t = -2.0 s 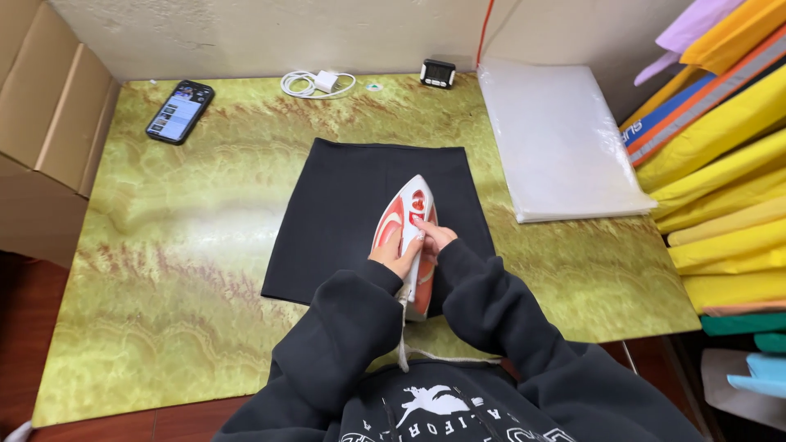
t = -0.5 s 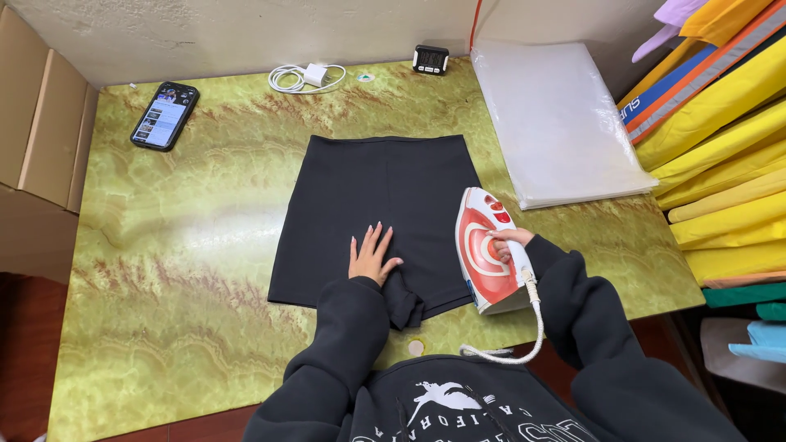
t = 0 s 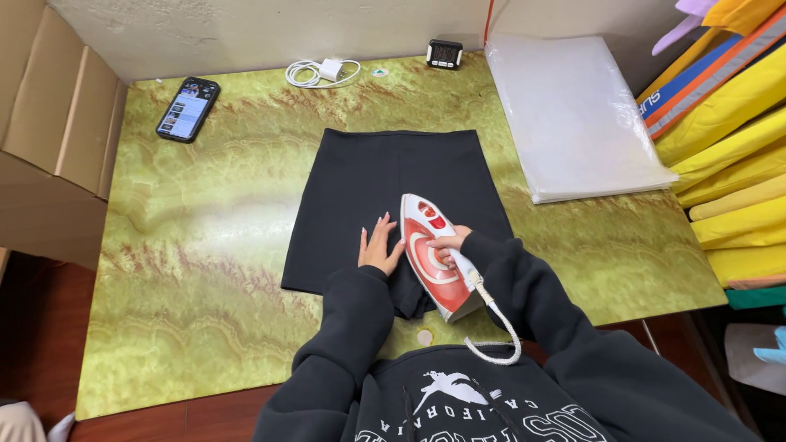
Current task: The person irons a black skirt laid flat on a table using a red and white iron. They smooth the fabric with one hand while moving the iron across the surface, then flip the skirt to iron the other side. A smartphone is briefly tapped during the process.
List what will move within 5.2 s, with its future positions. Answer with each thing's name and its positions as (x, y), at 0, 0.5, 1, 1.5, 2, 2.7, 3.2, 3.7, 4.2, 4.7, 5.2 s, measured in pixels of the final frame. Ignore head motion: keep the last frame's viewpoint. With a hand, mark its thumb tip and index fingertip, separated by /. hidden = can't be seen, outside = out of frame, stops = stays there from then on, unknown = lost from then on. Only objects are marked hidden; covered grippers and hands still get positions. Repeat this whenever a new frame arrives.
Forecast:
red and white iron: (437, 257) (502, 255) (461, 260) (458, 253) (494, 249) (426, 244) (446, 233) (423, 219) (459, 216) (510, 227) (534, 204)
left hand: (406, 242)/(396, 226) (415, 255)/(412, 230) (406, 247)/(403, 224) (421, 253)/(416, 230) (419, 249)/(414, 224) (394, 244)/(391, 225) (398, 243)/(398, 221) (395, 240)/(394, 219) (394, 240)/(394, 219) (392, 241)/(392, 219) (390, 235)/(389, 215)
right hand: (427, 246)/(435, 244) (495, 241)/(501, 241) (456, 242)/(461, 244) (451, 241)/(457, 239) (490, 235)/(495, 235) (414, 231)/(422, 231) (442, 212)/(442, 214) (416, 198)/(428, 202) (454, 191)/(467, 197) (515, 229)/(519, 221) (540, 227)/(551, 224)

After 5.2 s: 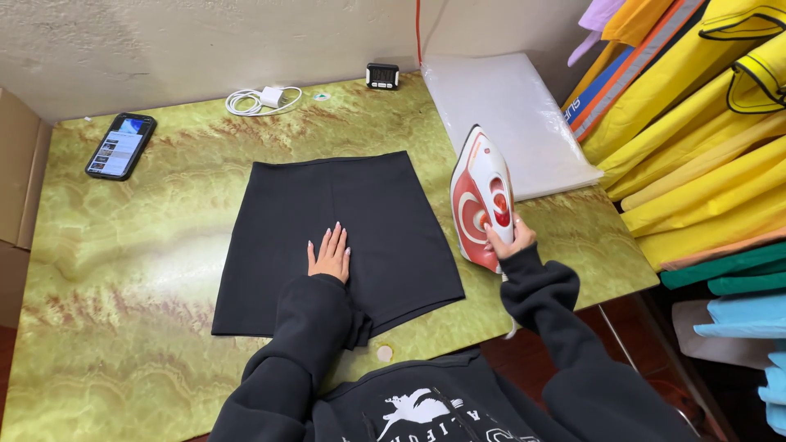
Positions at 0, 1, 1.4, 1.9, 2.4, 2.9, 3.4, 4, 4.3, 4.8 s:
red and white iron: (484, 206) (499, 232) (500, 227) (520, 225) stops
black skirt-like shorts: (335, 241) (335, 241) (300, 238) (287, 261) (300, 265) (286, 268) (275, 271) (272, 309) (271, 304) (253, 235)
left hand: (348, 251)/(345, 231) (339, 250)/(337, 229) (311, 254)/(310, 232) (302, 276)/(304, 244) (302, 286)/(313, 253) (373, 222)/(356, 205) (363, 220)/(346, 214) (306, 239)/(308, 244) (234, 257)/(238, 259) (135, 201)/(145, 202)
right hand: (486, 227)/(497, 223) (505, 256)/(543, 235) (513, 212)/(530, 194) (389, 239)/(388, 227) (399, 222)/(417, 216) (363, 244)/(366, 222) (355, 266)/(348, 231) (357, 238)/(319, 223) (361, 225)/(357, 220) (375, 117)/(385, 113)

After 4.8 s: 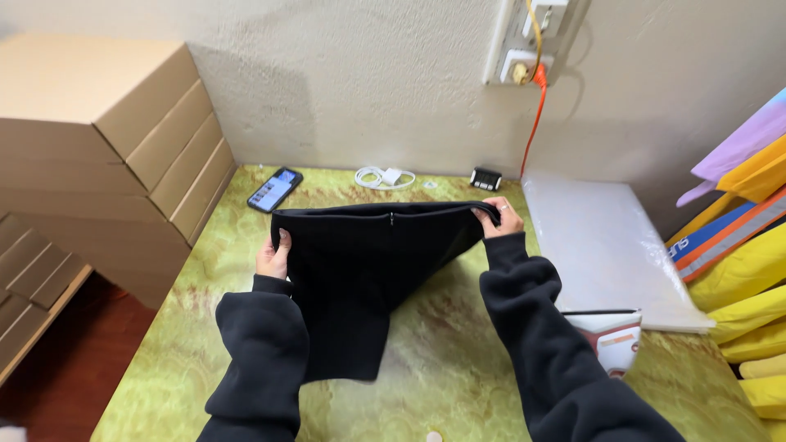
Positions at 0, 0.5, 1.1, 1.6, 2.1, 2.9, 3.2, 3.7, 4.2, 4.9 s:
black skirt-like shorts: (362, 273) (412, 272) (412, 305) (410, 294) (404, 284) (404, 284) (404, 284) (403, 284) (402, 277) (402, 276)
left hand: (284, 227)/(288, 229) (303, 218)/(308, 226) (347, 237)/(342, 235) (345, 225)/(341, 226) (393, 232)/(384, 218) (370, 310)/(370, 303) (401, 364)/(399, 333) (382, 327)/(381, 323) (387, 306)/(380, 304) (392, 328)/(387, 321)
right hand: (474, 207)/(483, 206) (525, 211)/(525, 209) (474, 238)/(475, 228) (463, 221)/(465, 216) (414, 243)/(425, 225) (456, 306)/(454, 295) (453, 343)/(452, 334) (427, 338)/(451, 331) (423, 347)/(400, 312) (424, 325)/(422, 327)

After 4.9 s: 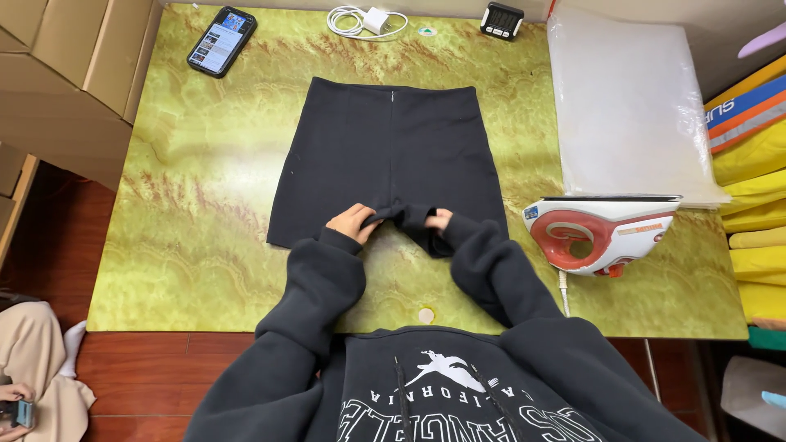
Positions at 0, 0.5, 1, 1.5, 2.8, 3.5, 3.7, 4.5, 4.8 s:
red and white iron: (599, 235) (599, 235) (599, 235) (599, 235) (599, 235) (599, 235) (599, 235) (552, 233) (477, 261)
black skirt-like shorts: (389, 166) (392, 174) (390, 173) (389, 175) (388, 174) (388, 174) (388, 176) (387, 187) (387, 187)
left hand: (379, 224)/(374, 216) (369, 223)/(369, 221) (399, 268)/(381, 260) (390, 253)/(383, 255) (369, 226)/(369, 234) (382, 225)/(385, 209) (383, 218)/(384, 201) (389, 225)/(388, 232) (398, 237)/(396, 241)
right hand: (415, 222)/(412, 223) (421, 223)/(419, 223) (409, 228)/(408, 232) (399, 249)/(394, 253) (415, 222)/(410, 218) (448, 219)/(440, 205) (513, 240)/(520, 232) (545, 251)/(561, 250) (481, 251)/(482, 250)

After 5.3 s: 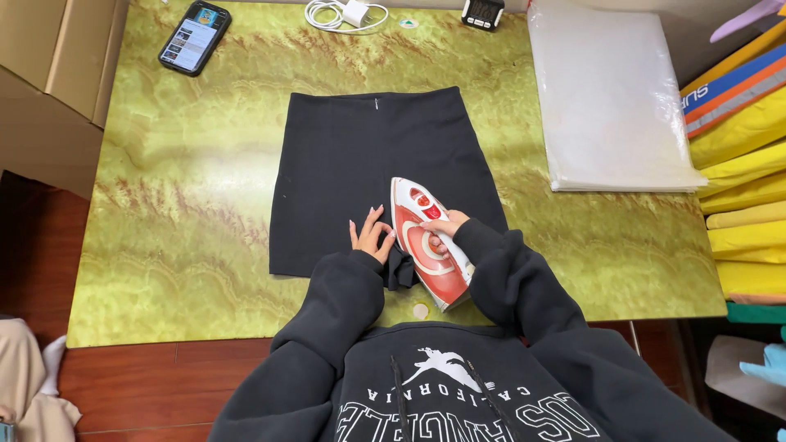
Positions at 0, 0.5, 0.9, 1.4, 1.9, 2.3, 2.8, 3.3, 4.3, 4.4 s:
red and white iron: (430, 243) (431, 240) (493, 239) (467, 236) (460, 227) (521, 224) (522, 226) (442, 221) (509, 208) (502, 210)
left hand: (395, 232)/(390, 236) (389, 220)/(389, 198) (394, 223)/(394, 201) (404, 232)/(394, 200) (403, 238)/(395, 204) (402, 239)/(394, 204) (395, 247)/(386, 211) (394, 193)/(394, 174) (398, 201)/(394, 180) (398, 205)/(394, 184)
right hand: (420, 227)/(426, 230) (424, 225)/(421, 233) (487, 222)/(484, 230) (459, 223)/(460, 229) (453, 210)/(454, 218) (513, 203)/(511, 212) (516, 207)/(514, 215) (432, 204)/(434, 211) (498, 182)/(499, 194) (491, 188)/(494, 199)

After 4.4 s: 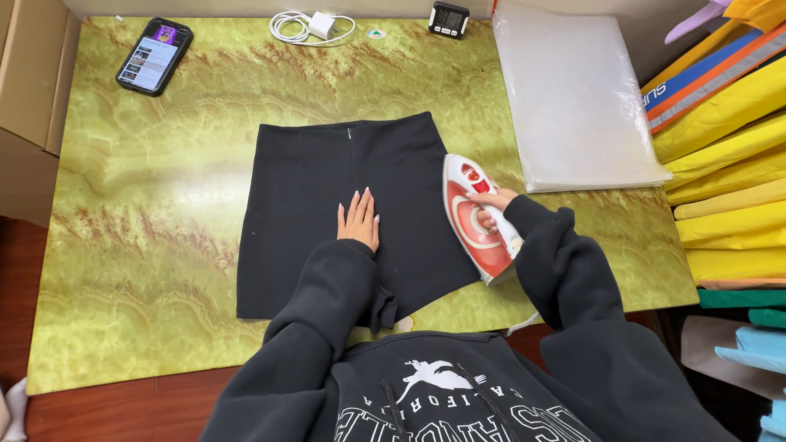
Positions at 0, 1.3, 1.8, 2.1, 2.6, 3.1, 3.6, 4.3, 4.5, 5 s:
red and white iron: (479, 219) (472, 189) (396, 178) (394, 176) (450, 169) (400, 208) (433, 196) (418, 216) (398, 225) (446, 212)
left hand: (377, 218)/(371, 196) (375, 179)/(366, 158) (357, 177)/(346, 156) (352, 176)/(341, 154) (353, 177)/(342, 156) (348, 176)/(338, 157) (359, 180)/(349, 160) (351, 180)/(345, 160) (348, 180)/(343, 161) (355, 183)/(348, 164)
right hand: (468, 196)/(471, 206) (462, 168)/(465, 179) (382, 157)/(390, 164) (378, 155)/(386, 164) (437, 144)/(446, 154) (383, 190)/(391, 197) (419, 173)/(427, 182) (404, 200)/(412, 205) (382, 203)/(392, 209) (437, 187)/(442, 198)

